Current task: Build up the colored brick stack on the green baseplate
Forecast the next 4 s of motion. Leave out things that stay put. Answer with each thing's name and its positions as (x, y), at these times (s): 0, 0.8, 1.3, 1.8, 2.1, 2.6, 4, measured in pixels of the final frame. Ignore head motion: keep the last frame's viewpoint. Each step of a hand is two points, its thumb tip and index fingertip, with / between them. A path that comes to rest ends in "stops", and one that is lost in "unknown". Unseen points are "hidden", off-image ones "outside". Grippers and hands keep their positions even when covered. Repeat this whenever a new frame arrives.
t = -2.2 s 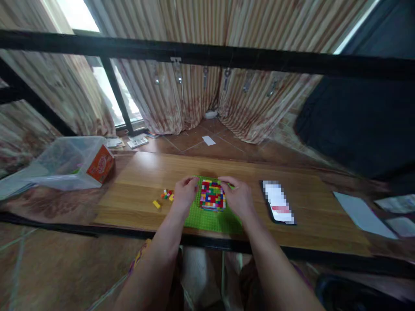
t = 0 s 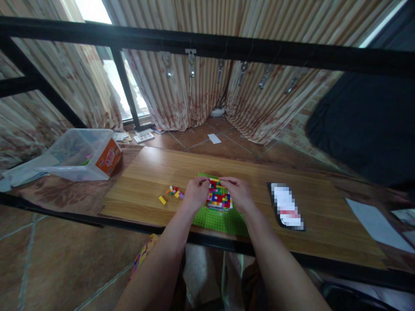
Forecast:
small light blue brick: hidden hidden (217, 179) (218, 179) (220, 179) (230, 178) (220, 182)
left hand: (209, 182)/(213, 183) (213, 179)/(211, 180) (219, 182)/(219, 180) (220, 182)/(217, 182) (216, 179)/(214, 182) (211, 182)/(210, 182) (210, 183)/(212, 184)
right hand: (220, 181)/(218, 180) (222, 180)/(218, 177) (222, 180)/(216, 176) (220, 181)/(215, 182) (222, 180)/(219, 181) (233, 179)/(228, 178) (222, 183)/(220, 183)

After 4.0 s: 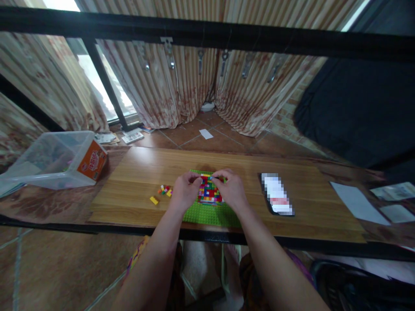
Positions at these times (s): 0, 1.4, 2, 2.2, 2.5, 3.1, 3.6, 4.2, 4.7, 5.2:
left hand: (201, 179)/(203, 180) (198, 174)/(199, 178) (199, 171)/(197, 177) (199, 172)/(199, 177) (200, 173)/(200, 178) (202, 172)/(201, 178) (203, 175)/(202, 178) (204, 177)/(203, 178) (202, 172)/(201, 177) (183, 160)/(194, 166)
right hand: (213, 178)/(211, 178) (222, 169)/(219, 169) (212, 174)/(208, 176) (211, 174)/(208, 177) (212, 174)/(208, 177) (212, 171)/(207, 180) (209, 173)/(207, 180) (206, 173)/(203, 177) (207, 172)/(204, 176) (210, 174)/(203, 173)

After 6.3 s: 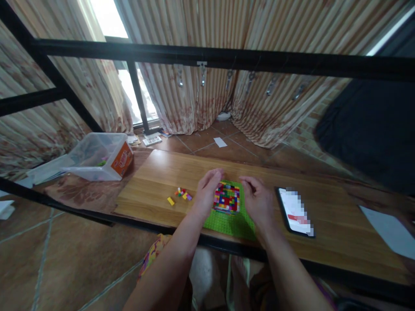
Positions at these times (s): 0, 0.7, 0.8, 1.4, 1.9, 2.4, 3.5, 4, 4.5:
left hand: (220, 173)/(224, 172) (220, 177)/(221, 183) (220, 177)/(221, 183) (220, 179)/(222, 184) (221, 181)/(222, 184) (222, 181)/(222, 183) (221, 183)/(222, 183) (221, 184)/(222, 185) (173, 188)/(176, 181)
right hand: (245, 181)/(238, 180) (233, 183)/(229, 182) (233, 184)/(229, 182) (230, 186)/(230, 182) (230, 185)/(229, 183) (231, 185)/(229, 184) (230, 183)/(228, 190) (231, 182)/(227, 191) (244, 177)/(236, 180)

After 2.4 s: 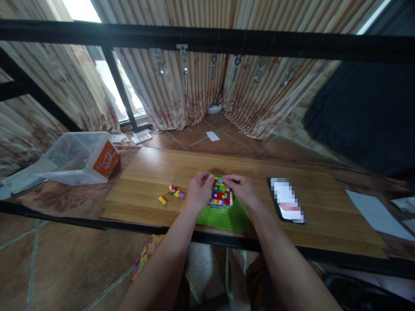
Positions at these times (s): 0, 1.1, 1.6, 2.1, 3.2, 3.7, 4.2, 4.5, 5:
small orange brick: (168, 193) (168, 193) (168, 193) hidden (206, 179) (218, 181) (221, 180) hidden hidden
left hand: (213, 176)/(214, 178) (213, 178)/(214, 178) (212, 180)/(214, 181) (164, 187)/(167, 179) (206, 182)/(206, 183) (217, 184)/(221, 183) (220, 183)/(221, 176) (215, 180)/(216, 173) (208, 182)/(206, 176)
right hand: (223, 180)/(221, 179) (222, 177)/(220, 184) (223, 176)/(220, 186) (235, 170)/(228, 174) (229, 172)/(224, 172) (221, 182)/(216, 181) (221, 182)/(217, 183) (232, 177)/(228, 175) (227, 179)/(225, 181)

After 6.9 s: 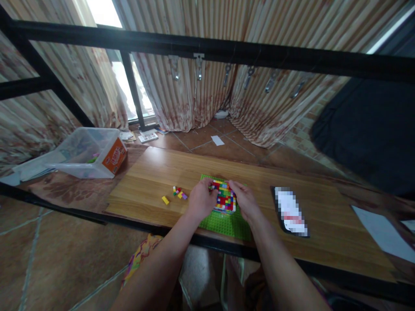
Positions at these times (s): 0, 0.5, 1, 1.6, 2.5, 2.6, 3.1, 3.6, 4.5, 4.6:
small red brick: (179, 189) (179, 189) (179, 189) (179, 189) (179, 189) (179, 189) hidden hidden (228, 179) (234, 175)
left hand: (214, 191)/(215, 184) (215, 191)/(215, 185) (215, 191)/(216, 183) (215, 191)/(214, 181) (173, 190)/(179, 182) (167, 189)/(174, 182) (177, 189)/(179, 190) (199, 179)/(199, 180) (226, 179)/(224, 186) (219, 176)/(217, 182)
right hand: (228, 180)/(223, 184) (226, 182)/(223, 186) (224, 184)/(221, 184) (223, 184)/(221, 184) (240, 176)/(233, 179) (241, 175)/(235, 178) (237, 177)/(234, 177) (239, 176)/(234, 176) (237, 181)/(229, 178) (242, 178)/(234, 176)

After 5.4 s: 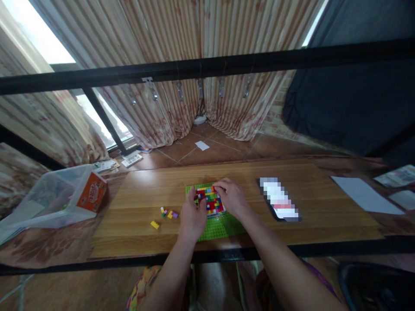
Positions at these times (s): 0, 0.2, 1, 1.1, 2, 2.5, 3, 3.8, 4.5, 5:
left hand: (203, 199)/(196, 186) (206, 203)/(196, 187) (205, 201)/(196, 185) (204, 201)/(196, 185) (207, 202)/(197, 188) (208, 202)/(198, 189) (201, 198)/(200, 193) (208, 207)/(204, 194) (161, 215)/(165, 208) (160, 214)/(166, 214)
right hand: (216, 187)/(210, 189) (216, 187)/(210, 189) (221, 185)/(215, 184) (220, 187)/(215, 185) (222, 188)/(218, 185) (221, 189)/(217, 185) (220, 191)/(220, 184) (215, 201)/(218, 186) (217, 196)/(217, 190) (220, 192)/(218, 190)

